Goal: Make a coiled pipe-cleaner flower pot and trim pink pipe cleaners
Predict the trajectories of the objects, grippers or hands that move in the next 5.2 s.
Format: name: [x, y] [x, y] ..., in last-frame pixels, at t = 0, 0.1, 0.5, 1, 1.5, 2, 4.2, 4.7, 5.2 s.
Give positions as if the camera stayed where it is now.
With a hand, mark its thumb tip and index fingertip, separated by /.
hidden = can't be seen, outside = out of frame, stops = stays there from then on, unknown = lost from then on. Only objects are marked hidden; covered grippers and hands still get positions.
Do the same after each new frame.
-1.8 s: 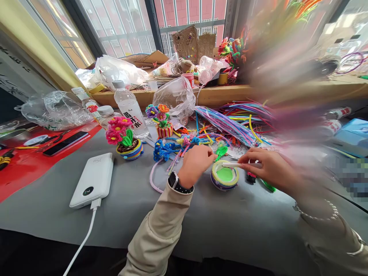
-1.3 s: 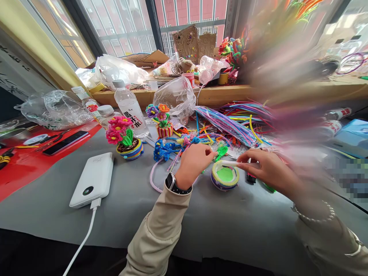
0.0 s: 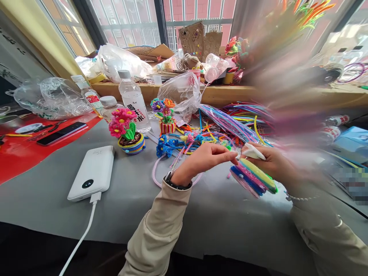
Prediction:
coiled multicolored pipe-cleaner pot: [253, 177] [254, 177] [258, 182] [260, 184] [261, 184] [261, 184] [310, 177] [245, 161] [247, 158]
rolled white tissue strip: [252, 152] [253, 152] [257, 154] [261, 154] [264, 154] [265, 154] [331, 137] [266, 141] [266, 140]
left hand: [240, 154]/[237, 166] [240, 155]/[238, 166] [242, 156]/[240, 168] [246, 157]/[243, 170] [246, 156]/[243, 170] [247, 157]/[243, 170] [230, 141]/[222, 131] [226, 140]/[214, 134] [229, 145]/[219, 128]
right hand: [244, 159]/[243, 164] [244, 160]/[243, 164] [246, 162]/[245, 165] [247, 163]/[247, 168] [248, 163]/[246, 166] [248, 163]/[247, 167] [291, 142]/[290, 154] [251, 148]/[251, 147] [250, 146]/[252, 146]

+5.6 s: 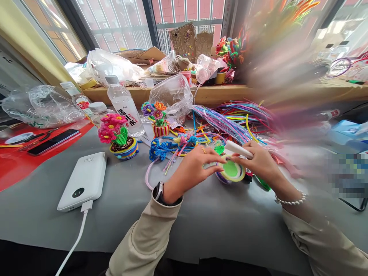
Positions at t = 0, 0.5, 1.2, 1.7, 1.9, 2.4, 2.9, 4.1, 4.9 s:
rolled white tissue strip: [239, 150] [241, 143] [237, 156] [232, 157] [230, 156] [219, 153] [226, 155] [225, 160] [226, 155]
left hand: [224, 169]/[226, 164] [225, 173]/[225, 173] [222, 154]/[230, 153] [221, 153]/[224, 154] [222, 157]/[225, 158] [210, 144]/[216, 150] [216, 156]/[220, 151] [223, 161]/[222, 160] [224, 159]/[220, 158]
right hand: [231, 157]/[236, 157] [238, 149]/[239, 145] [237, 161]/[234, 153] [242, 159]/[242, 169] [243, 158]/[238, 162] [238, 162]/[224, 151] [240, 157]/[233, 151] [234, 162]/[231, 165] [227, 159]/[227, 159]

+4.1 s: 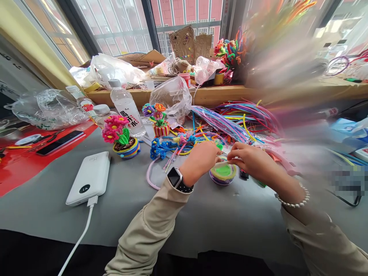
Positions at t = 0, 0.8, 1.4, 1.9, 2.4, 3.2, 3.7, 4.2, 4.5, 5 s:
left hand: [220, 159]/[220, 158] [221, 157]/[218, 156] [218, 155]/[216, 153] [211, 151]/[214, 152] [220, 157]/[219, 154] [218, 155]/[216, 154] [220, 154]/[218, 153] [216, 154]/[216, 157] [216, 155]/[214, 157] [220, 153]/[219, 153]

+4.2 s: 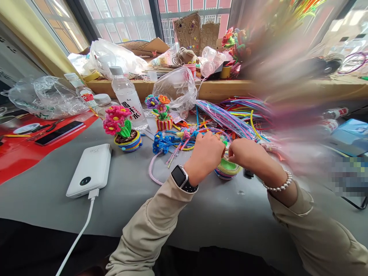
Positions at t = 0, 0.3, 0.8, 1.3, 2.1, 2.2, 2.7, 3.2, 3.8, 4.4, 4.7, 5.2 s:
rolled white tissue strip: [226, 153] [226, 154] [228, 152] [230, 151] [229, 154] [228, 154] [229, 156] [231, 159] [226, 162] [224, 159] [223, 160] [226, 161]
left hand: [221, 150]/[220, 154] [220, 151]/[218, 154] [225, 150]/[223, 149] [222, 150]/[219, 151] [226, 153]/[224, 153] [225, 153]/[223, 154] [225, 157]/[225, 158] [230, 160]/[226, 163] [223, 161]/[217, 168] [225, 163]/[217, 167] [226, 163]/[218, 167] [228, 164]/[222, 168]
right hand: [233, 157]/[232, 158] [234, 157]/[231, 158] [230, 154]/[232, 156] [233, 154]/[236, 154] [235, 154]/[233, 155] [235, 155]/[233, 156] [235, 154]/[231, 154] [230, 155]/[228, 157] [228, 162]/[224, 165] [226, 163]/[229, 166] [223, 164]/[230, 171] [229, 160]/[226, 163]

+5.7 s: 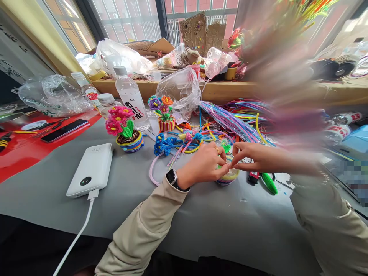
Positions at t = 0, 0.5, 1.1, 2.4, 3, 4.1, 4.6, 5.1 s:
coiled multicolored pipe-cleaner pot: [227, 172] [227, 174] [224, 179] [229, 185] [229, 185] [227, 184] stops
rolled white tissue strip: [229, 163] [230, 168] [225, 180] [231, 184] stops
left hand: [231, 167]/[226, 173] [235, 176]/[227, 175] [226, 169]/[223, 180] [235, 192]/[228, 188] [240, 195]/[228, 186] [230, 193]/[228, 189] [228, 191]/[225, 193] [231, 192]/[223, 192]
right hand: [234, 166]/[230, 169] [234, 172]/[226, 172] [231, 181]/[226, 181] [230, 183]/[230, 184] [236, 191]/[231, 186] [233, 193]/[231, 189] [233, 193]/[233, 191] [235, 193]/[231, 184]

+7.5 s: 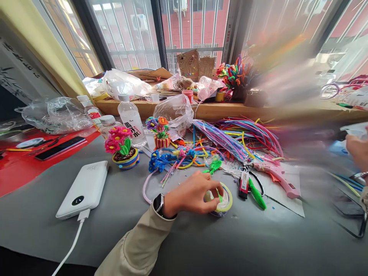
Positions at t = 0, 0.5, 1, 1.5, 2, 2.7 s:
flat white tissue sheet: hidden [242, 143] [224, 154] [219, 149] [216, 157] [220, 150]
left hand: [217, 202]/[222, 199] [212, 152]/[199, 135] [211, 151]/[215, 148] [202, 148]/[204, 143] [199, 149]/[202, 144] [202, 147]/[207, 147]

